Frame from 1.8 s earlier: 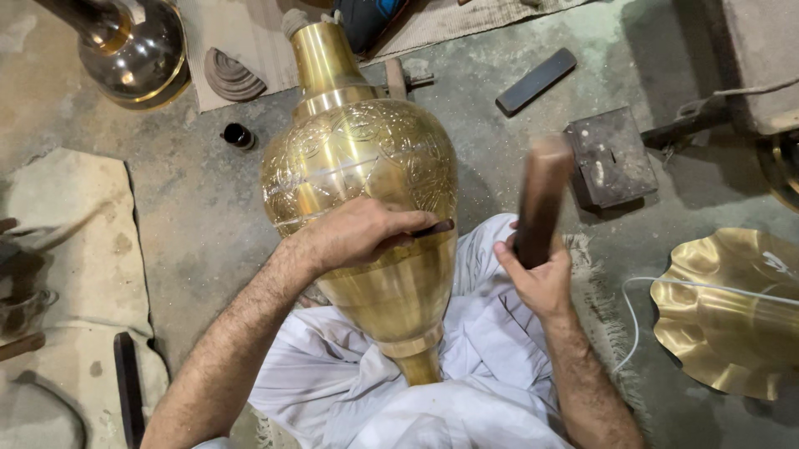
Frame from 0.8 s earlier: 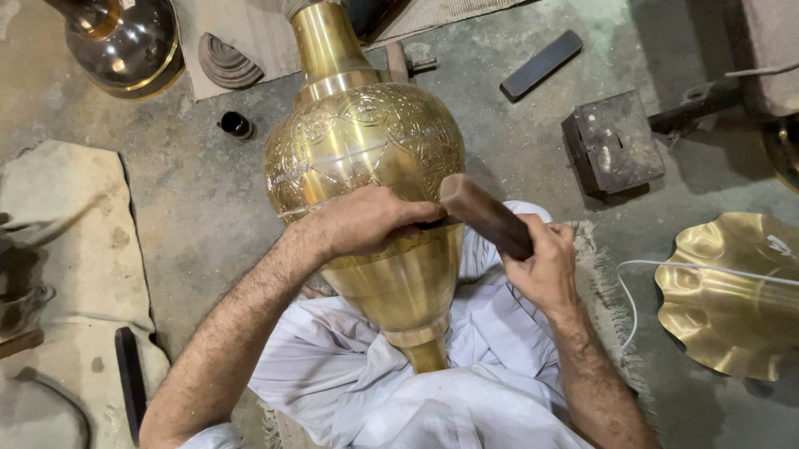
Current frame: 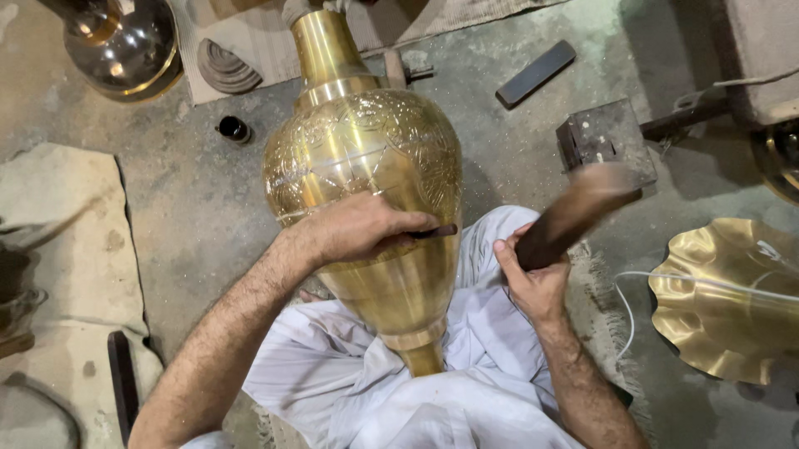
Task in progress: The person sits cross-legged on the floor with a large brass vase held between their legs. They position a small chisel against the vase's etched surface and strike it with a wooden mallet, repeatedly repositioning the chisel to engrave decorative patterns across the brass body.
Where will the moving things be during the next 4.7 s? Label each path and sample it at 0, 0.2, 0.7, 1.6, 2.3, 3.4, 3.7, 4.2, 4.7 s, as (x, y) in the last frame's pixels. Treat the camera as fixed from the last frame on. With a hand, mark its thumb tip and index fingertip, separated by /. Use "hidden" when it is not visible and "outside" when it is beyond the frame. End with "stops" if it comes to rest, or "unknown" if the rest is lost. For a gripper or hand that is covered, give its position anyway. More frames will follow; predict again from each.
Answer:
small metal chisel: (431, 232) (430, 233) (345, 220) (360, 229) (350, 254) hidden hidden hidden (354, 229)
wooden mallet stick: (569, 218) (511, 223) (500, 157) (332, 192) (330, 219) (211, 341) (209, 315) (241, 290) (316, 168)
left hand: (413, 245)/(437, 224) (409, 244)/(437, 225) (359, 235)/(352, 214) (368, 243)/(359, 218) (365, 251)/(355, 231) (373, 266)/(360, 253) (370, 255)/(350, 249) (360, 251)/(350, 237) (365, 245)/(351, 215)
right hand: (496, 241)/(510, 230) (492, 243)/(503, 227) (473, 215)/(484, 192) (422, 182)/(387, 151) (409, 182)/(381, 166) (316, 256)/(307, 237) (323, 235)/(297, 216) (351, 212)/(315, 183) (395, 209)/(372, 156)

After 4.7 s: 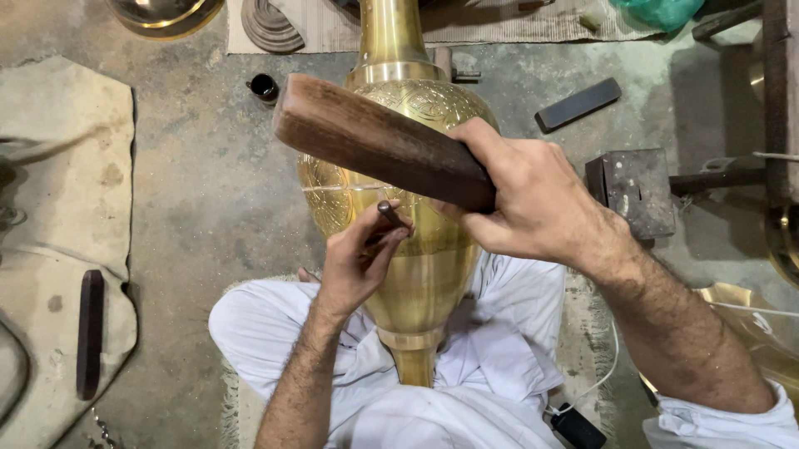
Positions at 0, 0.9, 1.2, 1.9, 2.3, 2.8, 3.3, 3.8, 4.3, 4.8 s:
small metal chisel: (393, 217) (371, 270) hidden hidden hidden (429, 211) (472, 229) (463, 239) (320, 181) (344, 214)
wooden mallet stick: (387, 145) (413, 216) (368, 254) (362, 280) (398, 269) (522, 211) (566, 242) (511, 258) (558, 270) (529, 231)
left hand: (399, 236)/(394, 202) (393, 247)/(379, 236) (399, 256)/(377, 252) (402, 252)/(379, 237) (407, 248)/(380, 229) (425, 228)/(434, 193) (453, 243)/(475, 221) (455, 248)/(482, 233) (340, 192)/(329, 162) (363, 223)/(349, 200)
right hand: (457, 205)/(450, 146) (383, 226)/(401, 203) (351, 260)/(359, 237) (359, 279)/(361, 252) (376, 279)/(375, 246) (487, 245)/(498, 219) (519, 255)/(532, 253) (513, 279)/(527, 255) (510, 257)/(524, 253) (491, 255)/(505, 242)

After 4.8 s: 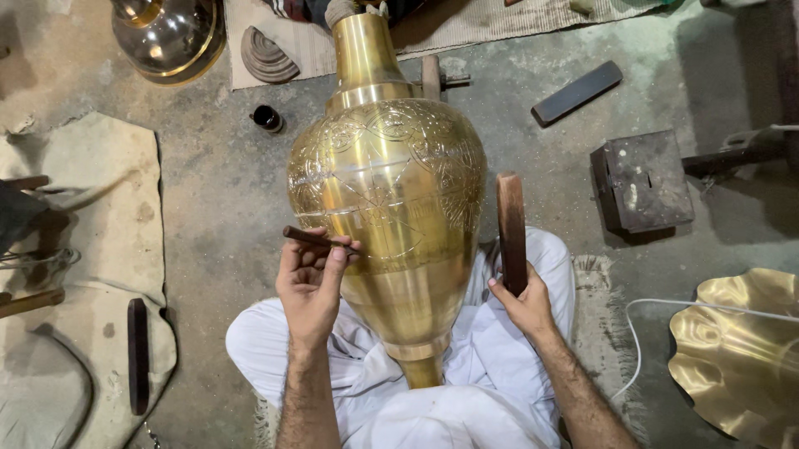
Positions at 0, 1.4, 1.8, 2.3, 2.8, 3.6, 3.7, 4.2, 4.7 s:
large engraved brass vase: (392, 207) (392, 207) (356, 205) (351, 194) stops
small metal chisel: (320, 241) (315, 263) (330, 152) (363, 161) (372, 190) (363, 170) (360, 171) (355, 160) (345, 149)
wooden mallet stick: (512, 237) (490, 242) (506, 195) (478, 185) (472, 222) (541, 162) (442, 180) (429, 159) (417, 138)
left hand: (338, 247)/(323, 227) (324, 279)/(321, 253) (320, 182)/(335, 139) (342, 175)/(377, 155) (345, 191)/(382, 188) (337, 177)/(376, 165) (340, 177)/(376, 168) (335, 169)/(372, 151) (333, 161)/(365, 138)
right hand: (475, 265)/(490, 249) (453, 306)/(467, 273) (462, 256)/(479, 235) (472, 232)/(503, 213) (468, 235)/(495, 206) (455, 192)/(481, 181) (456, 214)/(468, 184) (447, 194)/(457, 164) (446, 171)/(451, 142)

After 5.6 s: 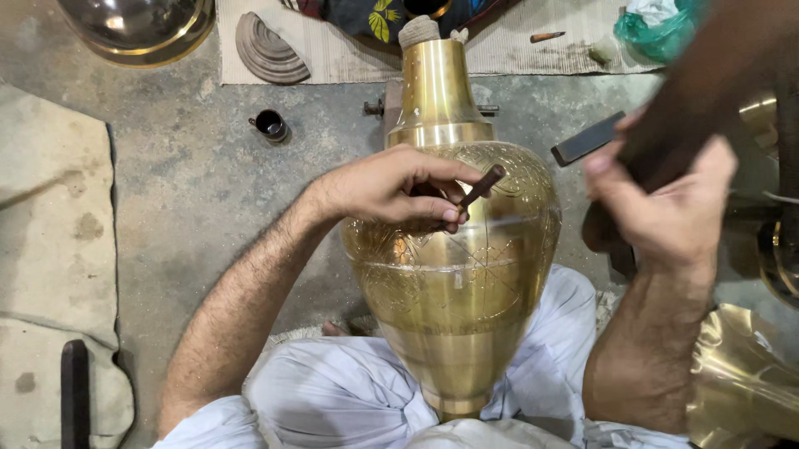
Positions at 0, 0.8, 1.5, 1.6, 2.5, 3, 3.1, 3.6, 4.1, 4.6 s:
small metal chisel: (479, 188) (469, 184) (464, 189) (464, 186) (457, 189) (459, 194) (455, 201) stops
wooden mallet stick: (687, 106) (543, 139) (529, 154) (608, 85) (612, 68) (575, 115) (539, 175) (581, 150) (561, 169) (624, 112)
left hand: (456, 219)/(492, 180) (449, 219)/(470, 179) (448, 221)/(464, 181) (445, 223)/(464, 180) (442, 223)/(461, 179) (442, 225)/(461, 194) (439, 227)/(458, 191) stops
right hand: (595, 157)/(620, 136) (567, 188)/(567, 146) (569, 183)/(569, 144) (568, 173)/(567, 132) (559, 149)/(585, 115) (561, 163)/(571, 112) (585, 189)/(560, 140) (579, 174)/(563, 129) (591, 185)/(571, 132) (561, 161)/(586, 138)

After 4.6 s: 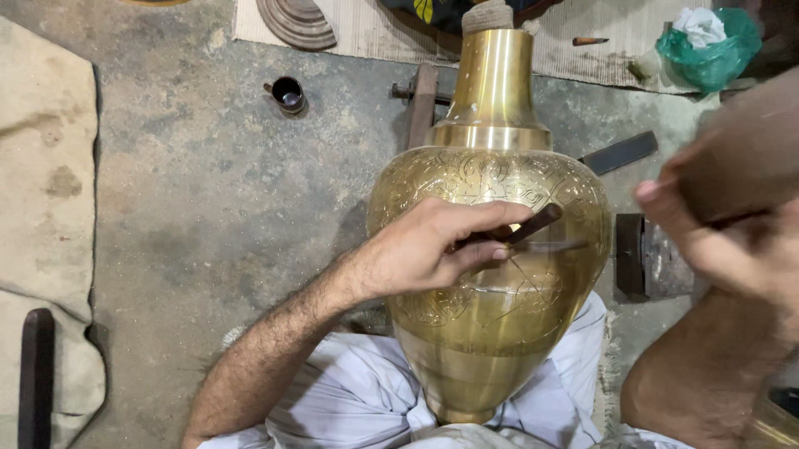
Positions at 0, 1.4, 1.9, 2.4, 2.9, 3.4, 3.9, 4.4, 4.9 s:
small metal chisel: (529, 226) (525, 228) (516, 241) (407, 274) (424, 353) (466, 376) (468, 361) (416, 288) (484, 230)
wooden mallet stick: (743, 156) (635, 181) (571, 198) (615, 231) (566, 362) (579, 390) (568, 370) (715, 292) (624, 254)
left hand: (504, 255)/(531, 219) (497, 255)/(520, 228) (491, 262)/(519, 228) (419, 301)/(417, 264) (436, 370)/(426, 335) (476, 395)/(469, 359) (474, 385)/(472, 350) (424, 314)/(424, 276) (486, 258)/(484, 214)
right hand: (650, 196)/(685, 176) (666, 230)/(664, 169) (650, 222)/(641, 183) (577, 291)/(608, 256) (541, 397)/(548, 358) outside/(579, 385) (568, 430)/(577, 372) (630, 385)/(689, 315) (644, 367)/(699, 284)

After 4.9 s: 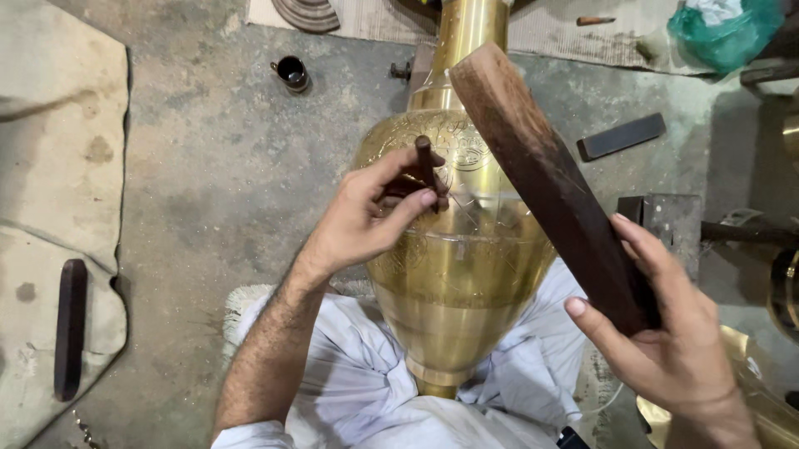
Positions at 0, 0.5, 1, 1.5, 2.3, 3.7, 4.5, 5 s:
small metal chisel: (427, 171) (445, 173) (444, 178) (441, 190) (436, 189) (414, 193) hidden hidden
wooden mallet stick: (556, 193) (542, 154) (501, 157) (482, 158) (484, 151) (440, 129) (308, 182) (337, 222)
left hand: (428, 197)/(429, 157) (434, 201)/(449, 163) (432, 203)/(444, 176) (428, 208)/(442, 175) (425, 217)/(434, 188) (416, 221)/(420, 196) (399, 232)/(385, 209) (403, 242)/(386, 218)
right hand: (571, 302)/(621, 218) (587, 251)/(622, 167) (571, 251)/(585, 172) (572, 258)/(586, 187) (576, 257)/(595, 186) (542, 247)/(534, 167) (444, 254)/(385, 194) (418, 273)/(357, 213)

